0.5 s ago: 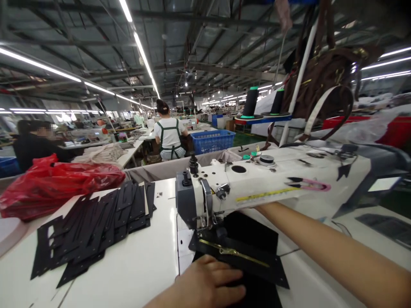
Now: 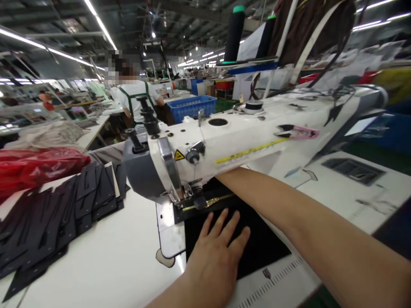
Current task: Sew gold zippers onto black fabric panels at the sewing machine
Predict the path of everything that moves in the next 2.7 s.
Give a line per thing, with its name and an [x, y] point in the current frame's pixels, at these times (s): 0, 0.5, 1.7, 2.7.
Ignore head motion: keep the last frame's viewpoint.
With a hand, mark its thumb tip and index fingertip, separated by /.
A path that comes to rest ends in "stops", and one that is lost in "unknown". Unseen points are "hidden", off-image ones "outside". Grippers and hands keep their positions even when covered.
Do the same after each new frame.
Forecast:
black fabric panel with framed gold zipper: [241, 231] [231, 236] [221, 235] [220, 231]
left hand: [237, 252]/[252, 230] [182, 234]/[182, 223] [181, 222]/[184, 219] [178, 214]/[182, 216]

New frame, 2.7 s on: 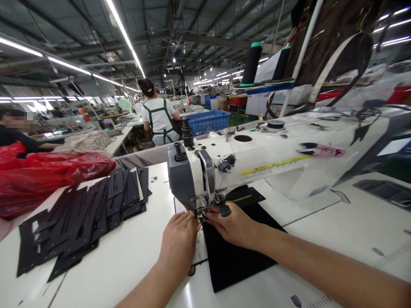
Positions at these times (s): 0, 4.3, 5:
left hand: [199, 221]/[202, 224] outside outside
right hand: [209, 219]/[205, 221] outside [261, 250]/[265, 258]

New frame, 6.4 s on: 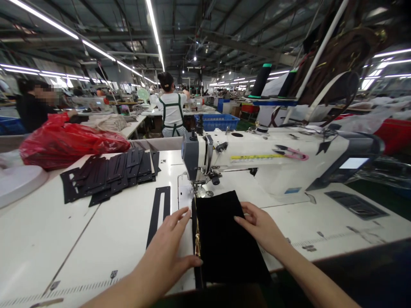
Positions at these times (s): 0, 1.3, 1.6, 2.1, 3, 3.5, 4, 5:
black fabric panel with gold zipper: [226, 240] [230, 234] [231, 236] [231, 227] [229, 234] [229, 233] [233, 236] [231, 216]
black slotted zipper facing: [160, 216] [160, 216] [160, 216] [160, 216] [160, 216] [166, 236] [206, 234] [212, 207]
left hand: [198, 255]/[194, 211] [192, 213]/[191, 202] [202, 209]/[193, 213] [205, 230]/[199, 199] outside/[163, 236] [164, 243]/[171, 218] [187, 214]/[196, 208] [193, 219]/[199, 208]
right hand: [234, 215]/[232, 206] [213, 280]/[202, 269] [218, 285]/[206, 274] [219, 257]/[208, 241] [204, 228]/[198, 205] [209, 221]/[199, 205] [211, 223]/[198, 206] [208, 219]/[200, 199]

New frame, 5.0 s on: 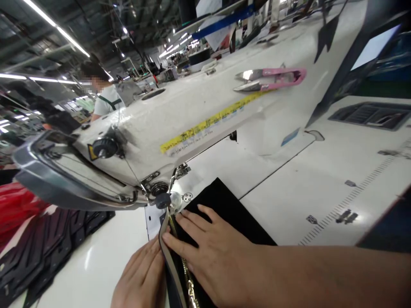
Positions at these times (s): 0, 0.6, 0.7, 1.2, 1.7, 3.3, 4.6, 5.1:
black fabric panel with gold zipper: [222, 231] [225, 234] [228, 244] [219, 241] [213, 217] [215, 216] [222, 231] [214, 221]
black slotted zipper facing: [173, 265] [179, 285] [170, 302] outside [126, 289] [131, 283] outside [130, 290]
left hand: [166, 275]/[172, 245] [162, 271]/[175, 242] [163, 271]/[176, 242] [162, 273]/[175, 247] [161, 241]/[174, 225] [168, 237]/[176, 223] [166, 254]/[178, 239] [162, 244]/[175, 230]
right hand: [184, 270]/[164, 236] [187, 269]/[171, 233] [190, 270]/[169, 238] [196, 266]/[160, 249] [193, 239]/[165, 225] [194, 236]/[167, 222] [210, 296]/[196, 287] unknown

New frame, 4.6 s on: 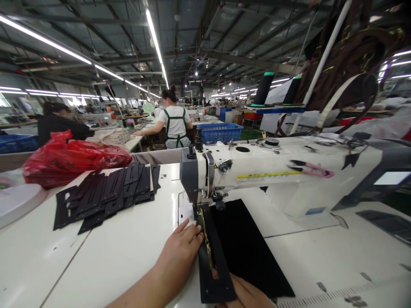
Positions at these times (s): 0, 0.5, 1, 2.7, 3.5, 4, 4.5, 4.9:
black fabric panel with gold zipper: [244, 248] [242, 237] [237, 225] [237, 219] [235, 219] [234, 209] [233, 207] [232, 205]
black slotted zipper facing: [210, 251] [211, 241] [208, 232] [209, 230] [206, 222] [206, 216] stops
left hand: [198, 242]/[207, 237] [199, 232]/[207, 229] [201, 221]/[204, 219] [195, 240]/[209, 226] [203, 236]/[210, 234] [200, 220]/[207, 219] [196, 225]/[202, 221] [198, 221]/[203, 220]

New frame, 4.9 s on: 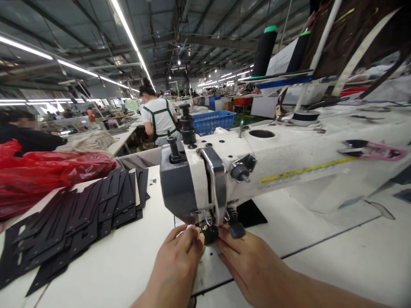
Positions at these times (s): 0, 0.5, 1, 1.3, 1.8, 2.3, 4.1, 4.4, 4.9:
black fabric panel with gold zipper: [246, 216] [247, 216] [248, 214] [248, 214] [249, 215] [250, 215] [260, 239] [273, 259] [264, 264]
black slotted zipper facing: [209, 234] [209, 234] [208, 233] [208, 234] [208, 234] [211, 234] [222, 238] [271, 207] [249, 237]
left hand: [203, 245]/[210, 241] [200, 239]/[207, 243] [202, 238]/[204, 244] [201, 237]/[204, 242] [201, 239]/[203, 244] [203, 241]/[205, 245] [225, 274]/[230, 272] [188, 263]/[209, 275] outside/[296, 303]
right hand: [224, 252]/[203, 241] [223, 250]/[203, 241] [224, 251]/[205, 243] [224, 248]/[208, 244] [224, 247]/[210, 247] [220, 242]/[210, 231] [234, 291]/outside unknown

